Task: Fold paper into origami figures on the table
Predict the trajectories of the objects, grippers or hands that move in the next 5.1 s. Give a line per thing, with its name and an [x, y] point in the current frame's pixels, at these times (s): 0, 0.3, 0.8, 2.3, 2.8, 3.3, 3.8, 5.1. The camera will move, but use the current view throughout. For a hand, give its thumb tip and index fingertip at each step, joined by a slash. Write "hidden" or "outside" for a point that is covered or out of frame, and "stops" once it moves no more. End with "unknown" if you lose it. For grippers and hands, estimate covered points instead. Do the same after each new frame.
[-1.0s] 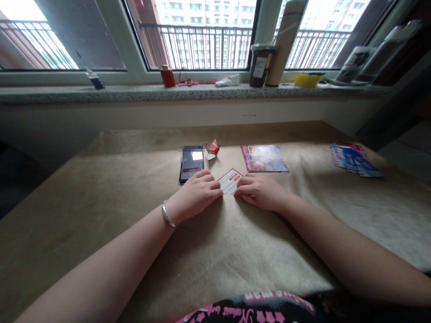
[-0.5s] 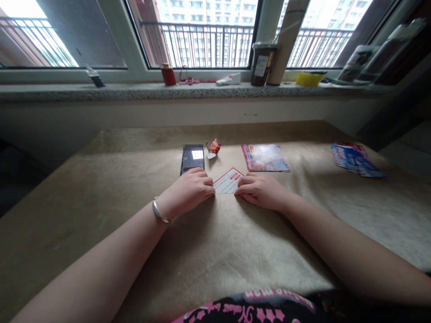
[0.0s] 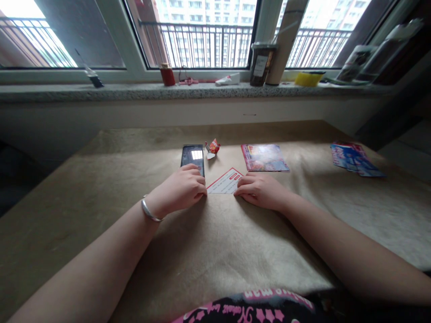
printed flyer paper with red-bordered white back: [230, 182] [231, 182] [231, 182] [228, 180] [228, 180] [228, 180] [228, 180] [229, 197]
left hand: [206, 191]/[205, 198] [202, 192]/[203, 198] [196, 191]/[201, 199] [215, 196]/[223, 194] [212, 196]/[222, 194] [212, 195]/[222, 194] [214, 194]/[219, 194] [218, 196]/[226, 190]
right hand: [242, 193]/[236, 198] [242, 193]/[237, 198] [243, 194]/[237, 198] [245, 187]/[239, 192] [257, 184]/[251, 190] [266, 182]/[261, 189] [266, 179]/[263, 186] [242, 188]/[240, 189]

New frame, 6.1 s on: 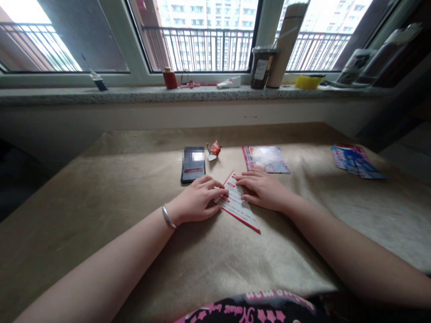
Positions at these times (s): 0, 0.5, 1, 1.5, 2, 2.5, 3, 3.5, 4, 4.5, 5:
printed flyer paper with red-bordered white back: [235, 201] [236, 202] [235, 201] [235, 200] [237, 199] [243, 197] [245, 195] [245, 195] [242, 195] [239, 196] [234, 198]
left hand: [221, 206]/[230, 194] [224, 212]/[231, 193] [228, 209]/[230, 193] [229, 211]/[232, 192] [228, 214]/[229, 185] [228, 212]/[233, 189] [227, 211]/[234, 192] [229, 219]/[235, 193] [227, 214]/[237, 199] [224, 204]/[236, 200] [217, 196]/[221, 194]
right hand: [241, 198]/[236, 187] [241, 207]/[233, 192] [240, 209]/[237, 197] [242, 215]/[243, 207] [247, 200]/[250, 204] [253, 190]/[260, 195] [258, 187]/[266, 192] [260, 186]/[267, 191] [255, 185]/[247, 184] [248, 190]/[238, 188] [246, 200]/[235, 195]

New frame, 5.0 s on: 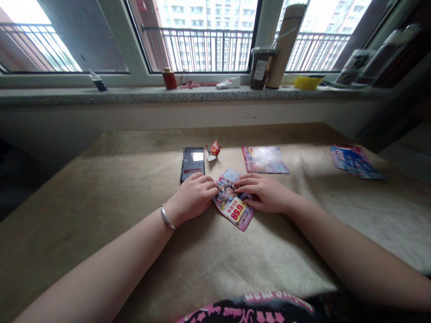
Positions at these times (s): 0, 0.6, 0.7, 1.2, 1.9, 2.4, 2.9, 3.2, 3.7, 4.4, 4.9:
printed flyer paper with red-bordered white back: [233, 198] [233, 196] [233, 194] [232, 189] [235, 195] [235, 199] [235, 203] [234, 203] [233, 202] [231, 201] [230, 200]
left hand: [216, 196]/[220, 195] [226, 208]/[234, 196] [224, 205]/[233, 196] [224, 200]/[231, 195] [227, 218]/[238, 207] [221, 207]/[233, 199] [220, 206]/[227, 206] [222, 203]/[229, 200] [224, 208]/[235, 198] [226, 201]/[231, 194] [225, 200]/[229, 195]
right hand: [246, 200]/[234, 195] [245, 205]/[234, 199] [245, 205]/[236, 200] [248, 208]/[239, 204] [254, 197]/[250, 198] [251, 195]/[256, 199] [244, 192]/[246, 195] [243, 191]/[245, 194] [243, 188]/[242, 189] [239, 194]/[229, 192] [238, 193]/[228, 190]

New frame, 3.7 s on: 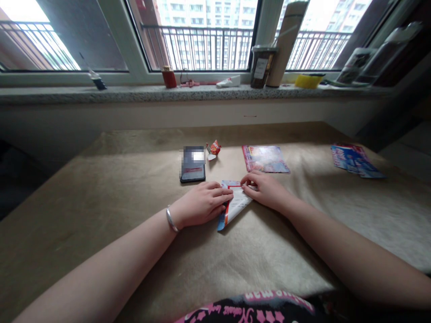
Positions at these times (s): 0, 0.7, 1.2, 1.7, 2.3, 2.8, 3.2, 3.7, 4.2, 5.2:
left hand: [225, 207]/[236, 197] [226, 200]/[231, 193] [226, 199]/[230, 194] [227, 199]/[229, 193] [232, 205]/[230, 189] [231, 204]/[230, 189] [230, 202]/[232, 190] [231, 203]/[234, 191] [232, 203]/[236, 193] [233, 205]/[237, 195]
right hand: [243, 187]/[242, 188] [240, 193]/[229, 191] [238, 192]/[228, 189] [237, 192]/[227, 188] [237, 193]/[227, 188] [237, 194]/[227, 189] [237, 194]/[227, 188] [238, 194]/[230, 189] [239, 191]/[230, 189] [253, 199]/[246, 207]

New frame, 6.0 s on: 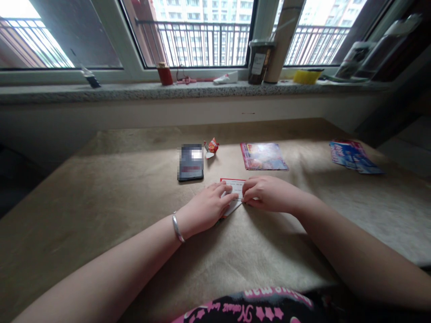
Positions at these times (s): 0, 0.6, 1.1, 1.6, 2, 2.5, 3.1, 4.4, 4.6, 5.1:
left hand: [230, 205]/[239, 198] [230, 205]/[239, 198] [231, 205]/[240, 195] [229, 203]/[234, 194] [228, 202]/[232, 196] [230, 204]/[235, 198] [232, 206]/[234, 195] [233, 201]/[234, 187] [233, 202]/[234, 188] [234, 201]/[239, 191]
right hand: [249, 199]/[245, 207] [249, 197]/[243, 204] [247, 198]/[238, 200] [242, 200]/[235, 195] [242, 194]/[233, 192] [247, 182]/[240, 187] [238, 191]/[233, 184] [242, 189]/[237, 191] [244, 189]/[240, 193] [248, 190]/[245, 194]

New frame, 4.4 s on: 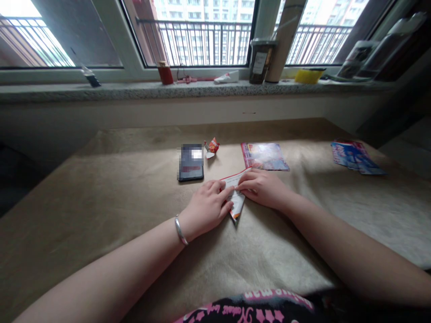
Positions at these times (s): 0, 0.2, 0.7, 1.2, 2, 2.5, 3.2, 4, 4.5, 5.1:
left hand: [233, 203]/[235, 189] [233, 203]/[234, 189] [234, 203]/[240, 192] [235, 207]/[246, 194] [237, 211]/[247, 197] unknown
right hand: [242, 191]/[237, 192] [245, 190]/[240, 194] [249, 191]/[246, 196] [251, 192]/[246, 197] [252, 194]/[249, 199] [255, 187]/[252, 190] [256, 177]/[253, 179] [256, 173]/[254, 174] [256, 174]/[254, 176] [256, 197]/[250, 203]

